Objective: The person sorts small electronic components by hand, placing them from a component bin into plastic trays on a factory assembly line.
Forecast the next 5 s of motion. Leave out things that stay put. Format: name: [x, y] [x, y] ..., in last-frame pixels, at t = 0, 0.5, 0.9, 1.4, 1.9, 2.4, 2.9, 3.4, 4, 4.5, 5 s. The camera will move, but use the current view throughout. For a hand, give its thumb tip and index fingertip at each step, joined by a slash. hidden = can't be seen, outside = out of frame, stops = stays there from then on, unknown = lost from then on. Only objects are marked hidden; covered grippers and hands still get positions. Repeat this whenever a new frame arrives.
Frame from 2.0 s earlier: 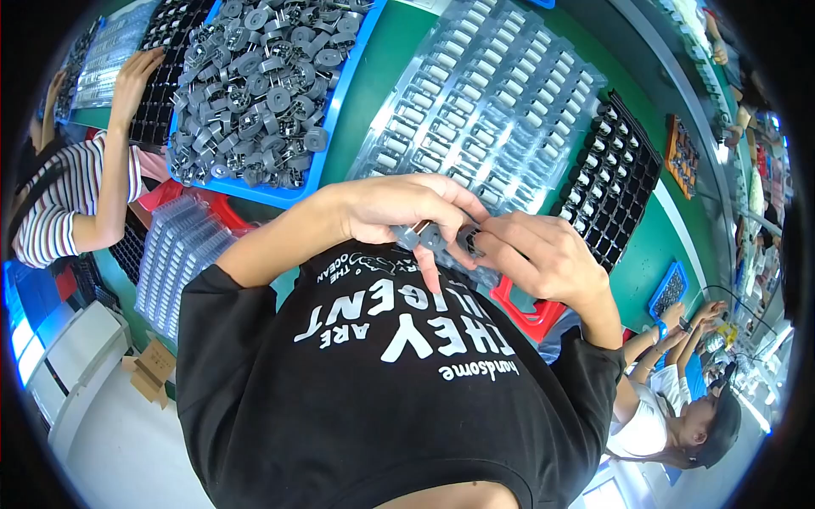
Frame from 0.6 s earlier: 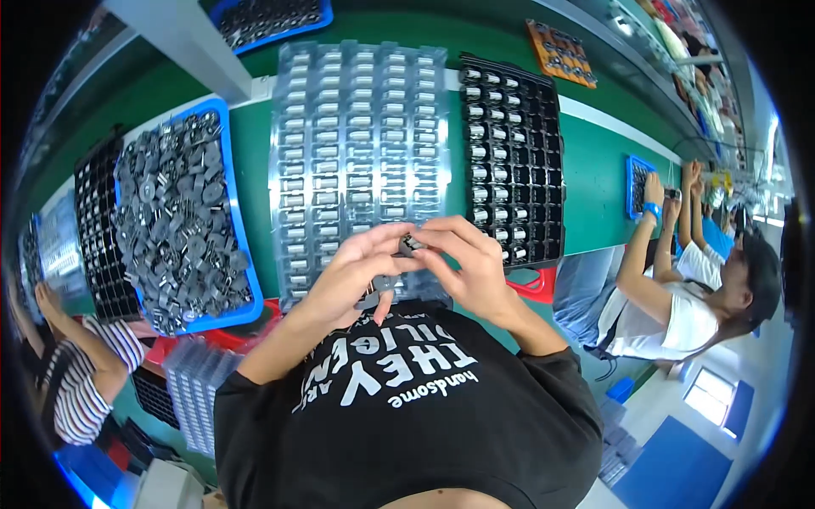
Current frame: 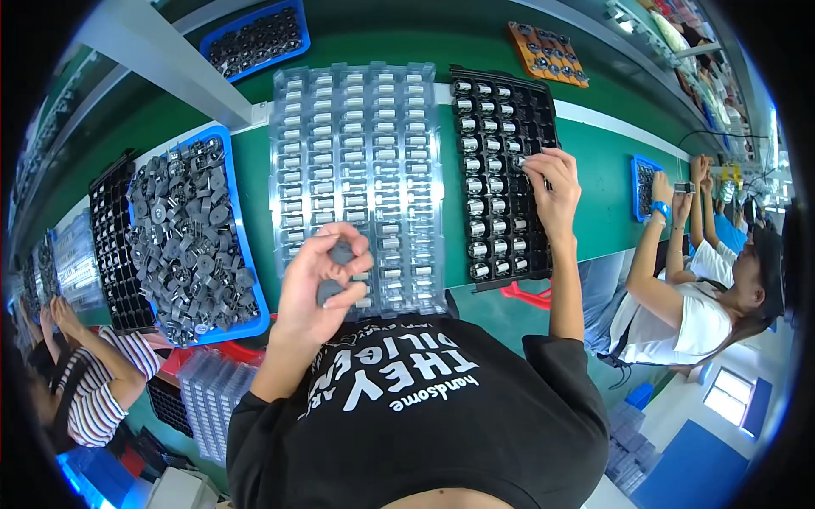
gray round plastic cap with pins: [340, 252] [332, 249] [332, 249] [330, 248] [326, 254] [333, 280] [342, 276] [444, 202] [518, 186] hidden hidden
gray round plastic cap with pins: [330, 294] [318, 292] [310, 296] hidden hidden hidden hidden [331, 292] [323, 259] [337, 267] [340, 266]
small silver cylinder: hidden hidden hidden hidden [342, 241] [342, 286] [353, 278] hidden hidden hidden hidden
left hand: [330, 238]/[354, 226] [310, 230]/[354, 232] [307, 243]/[334, 230] [315, 255]/[323, 235] [318, 271]/[312, 240] [325, 292]/[319, 257] [335, 287]/[327, 255] [319, 239]/[343, 254] [322, 264]/[327, 238] [336, 275]/[334, 242] [333, 277]/[338, 250]
right hand: [530, 168]/[530, 163] [485, 183]/[475, 170] [379, 205]/[358, 199] [377, 201]/[362, 196] [354, 245]/[338, 233] [352, 289]/[328, 277] [360, 286]/[335, 267] [458, 197]/[456, 193] [525, 191]/[522, 185] [411, 230]/[391, 228] [405, 233]/[391, 227]

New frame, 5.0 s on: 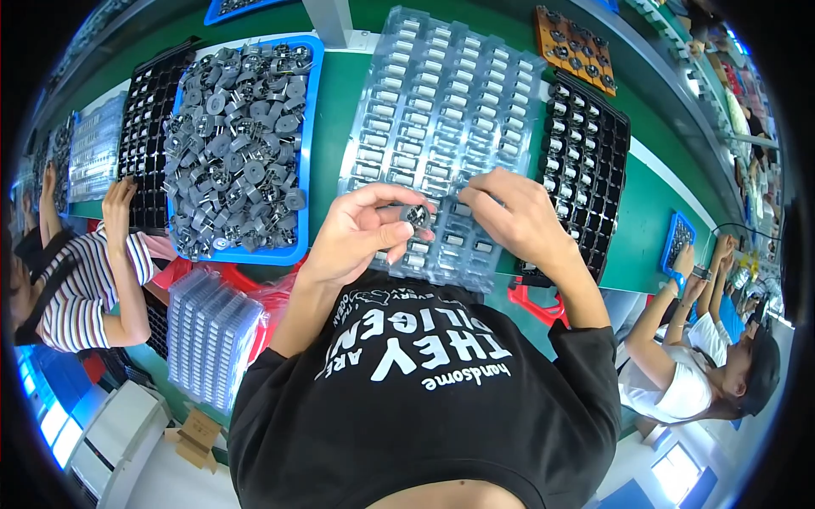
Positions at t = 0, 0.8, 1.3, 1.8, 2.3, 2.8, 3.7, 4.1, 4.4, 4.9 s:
gray round plastic cap with pins: [416, 218] [425, 218] [435, 233] [447, 224] [583, 218] hidden hidden hidden hidden hidden
gray round plastic cap with pins: hidden hidden hidden hidden hidden hidden hidden [335, 148] [426, 205] [420, 216]
small silver cylinder: hidden [457, 221] [442, 238] [450, 222] [583, 217] hidden hidden hidden hidden hidden
left hand: [406, 227]/[418, 200] [414, 231]/[423, 198] [422, 249]/[425, 208] [439, 242]/[437, 208] [258, 170]/[231, 149] [272, 138]/[251, 131] [264, 134]/[233, 127] [312, 127]/[363, 120] [408, 200]/[424, 184] [413, 223]/[425, 199]
right hand: [479, 207]/[472, 196] [464, 231]/[459, 210] [444, 252]/[443, 229] [463, 229]/[464, 221] [591, 227]/[592, 223] [587, 231]/[584, 219] [582, 225]/[582, 221] [482, 225]/[474, 214] [477, 225]/[466, 213] [469, 234]/[465, 219]

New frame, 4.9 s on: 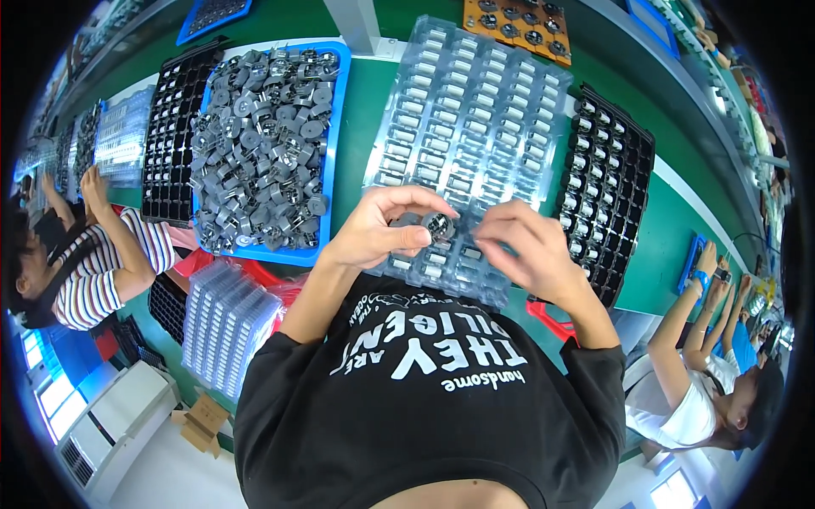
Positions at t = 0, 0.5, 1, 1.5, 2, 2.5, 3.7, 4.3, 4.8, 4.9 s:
gray round plastic cap with pins: [438, 228] [446, 220] [456, 217] [453, 239] [471, 226] [638, 149] hidden hidden hidden hidden
gray round plastic cap with pins: hidden hidden hidden hidden hidden hidden [424, 248] [447, 247] [442, 254] [439, 246]
gray round plastic cap with pins: hidden hidden hidden hidden hidden hidden [404, 233] [421, 236] [404, 225] [398, 221]
small silver cylinder: hidden [482, 217] [486, 208] [462, 241] [473, 225] hidden hidden hidden hidden hidden
small silver cylinder: hidden hidden hidden hidden hidden hidden hidden [491, 259] [467, 263] [469, 269]
left hand: [430, 235]/[444, 210] [440, 224]/[448, 208] [448, 219]/[457, 206] [449, 243]/[454, 224] [472, 245]/[466, 214] [447, 308]/[465, 314] [431, 270]/[425, 235] [444, 270]/[449, 234] [436, 268]/[430, 212] [433, 263]/[426, 207]
right hand: [486, 247]/[482, 232] [490, 216]/[482, 204] [489, 222]/[488, 193] [478, 254]/[479, 240] [485, 237]/[487, 225] [647, 156]/[649, 154] [519, 273]/[506, 261] [495, 268]/[496, 255] [476, 270]/[466, 250] [477, 276]/[467, 254]

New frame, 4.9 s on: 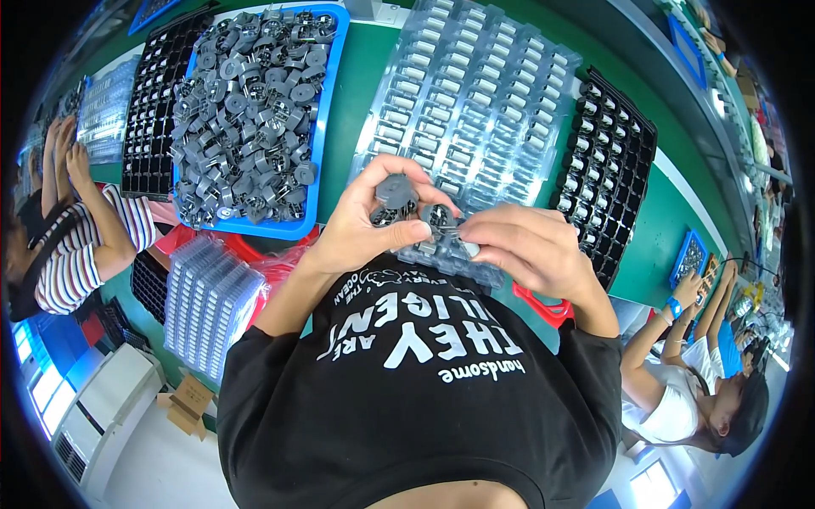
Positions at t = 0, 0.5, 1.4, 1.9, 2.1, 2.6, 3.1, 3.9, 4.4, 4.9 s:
gray round plastic cap with pins: [438, 220] [451, 242] [635, 145] hidden hidden hidden hidden hidden hidden hidden
gray round plastic cap with pins: [395, 192] [404, 208] [424, 195] [419, 187] [417, 184] [430, 200] [426, 196] [443, 219] [452, 201] [629, 159]
small silver cylinder: [470, 247] [459, 247] [635, 145] hidden hidden hidden hidden hidden hidden hidden
left hand: [432, 238]/[425, 179] [438, 254]/[432, 197] [441, 201]/[462, 173] [418, 181]/[447, 165] [423, 197]/[434, 166] [417, 206]/[432, 183] [422, 204]/[448, 186] [431, 222]/[456, 197] [449, 221]/[454, 185] [433, 199]/[457, 166]
right hand: [478, 254]/[469, 230] [470, 252]/[463, 232] [639, 155]/[640, 151] [638, 150]/[638, 143] [586, 171]/[585, 162] [485, 240]/[473, 230] [480, 249]/[478, 238] [457, 238]/[452, 218] [461, 226]/[464, 199] [636, 170]/[637, 168]

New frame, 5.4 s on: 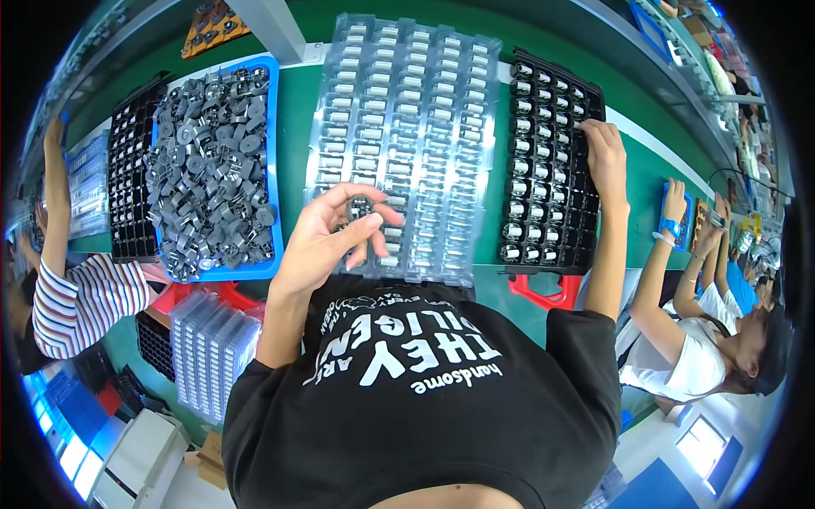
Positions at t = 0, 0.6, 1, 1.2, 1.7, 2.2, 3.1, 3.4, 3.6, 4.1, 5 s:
gray round plastic cap with pins: [359, 209] [351, 210] [350, 216] [352, 213] [362, 229] [363, 229] [381, 239] [377, 240] [364, 239] [369, 238] [586, 138]
left hand: [373, 217]/[384, 188] [340, 206]/[361, 191] [333, 216]/[354, 196] [333, 218]/[357, 195] [337, 221]/[366, 212] [343, 225]/[363, 217] [370, 225]/[384, 223] [361, 228]/[376, 224] [343, 228]/[369, 225] [346, 230]/[370, 225] [381, 227]/[394, 204]
right hand: [590, 131]/[587, 125] [416, 207]/[398, 198] [419, 215]/[406, 206] [406, 220]/[398, 203] [400, 244]/[381, 222] [400, 245]/[373, 226] [413, 239]/[387, 231] [413, 238]/[381, 229] [403, 245]/[371, 229] [405, 245]/[373, 231] [598, 150]/[596, 142]

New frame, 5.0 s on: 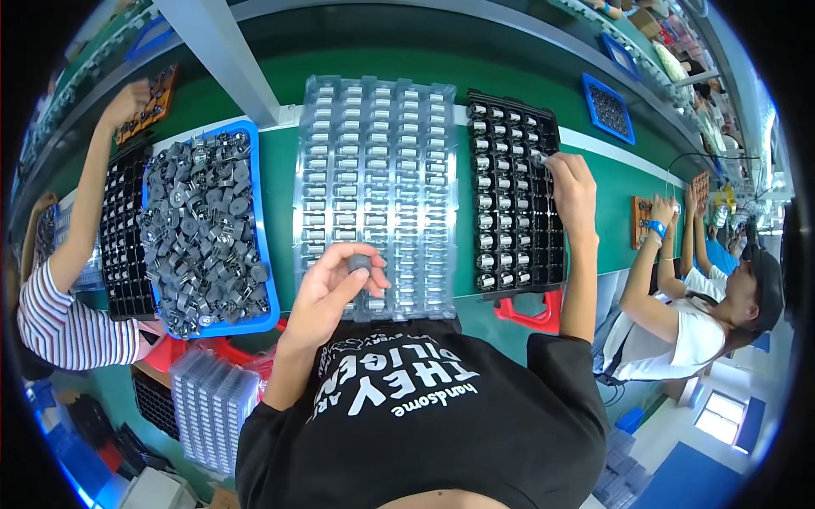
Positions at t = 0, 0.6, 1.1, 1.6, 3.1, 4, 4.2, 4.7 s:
gray round plastic cap with pins: [359, 265] [335, 269] [330, 267] [336, 257] [360, 273] [362, 270] [363, 267] [528, 183]
left hand: [365, 274]/[373, 252] [342, 278]/[336, 245] [317, 274]/[325, 249] [321, 263]/[320, 247] [354, 287]/[350, 257] [354, 282]/[353, 254] [359, 279]/[352, 251] [255, 257]/[227, 235]
right hand: [554, 169]/[551, 162] [511, 179]/[503, 169] [399, 224]/[377, 219] [399, 225]/[383, 216] [380, 277]/[367, 259] [381, 277]/[367, 258] [380, 277]/[364, 259] [538, 190]/[537, 187]

